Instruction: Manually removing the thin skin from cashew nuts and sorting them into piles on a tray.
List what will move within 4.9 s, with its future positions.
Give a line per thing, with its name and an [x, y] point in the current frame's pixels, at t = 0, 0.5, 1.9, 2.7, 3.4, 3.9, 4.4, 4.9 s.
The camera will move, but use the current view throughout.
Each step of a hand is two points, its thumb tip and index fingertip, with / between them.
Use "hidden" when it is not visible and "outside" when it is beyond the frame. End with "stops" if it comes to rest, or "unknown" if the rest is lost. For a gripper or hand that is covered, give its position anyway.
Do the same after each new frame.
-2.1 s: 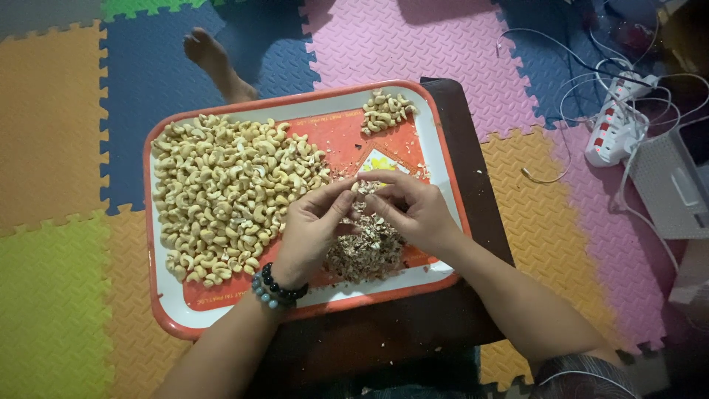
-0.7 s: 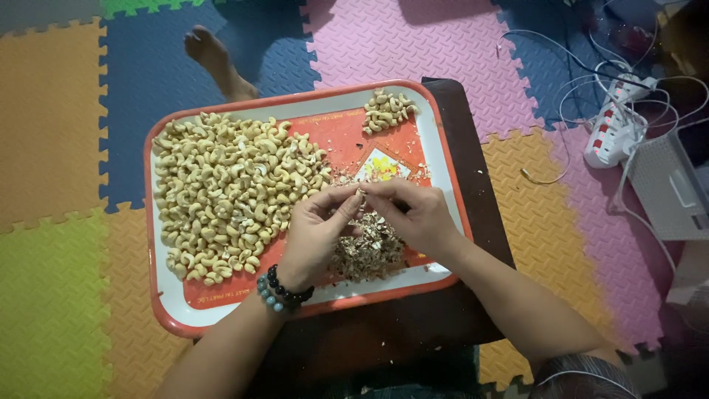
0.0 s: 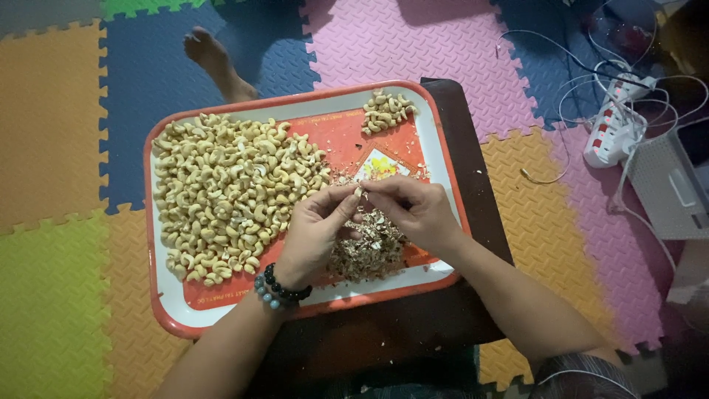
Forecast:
small black-handled peeling knife: [403, 203] [433, 169] [395, 195] [484, 129] [389, 175] [394, 194] [398, 199] [400, 203]
cashew nut: hidden hidden hidden [419, 99] [352, 179] [351, 177] [356, 183] [355, 185]
left hand: [355, 197]/[360, 189] [360, 200]/[358, 188] [351, 184]/[351, 184] [334, 179]/[336, 171] [349, 184]/[347, 169] [344, 181]/[343, 167] [356, 193]/[351, 169] [353, 192]/[349, 173]
right hand: [374, 194]/[365, 185] [408, 157]/[400, 134] [372, 184]/[358, 168] [424, 104]/[413, 77] [357, 186]/[362, 139] [374, 188]/[361, 165] [370, 189]/[358, 168] [369, 190]/[357, 177]

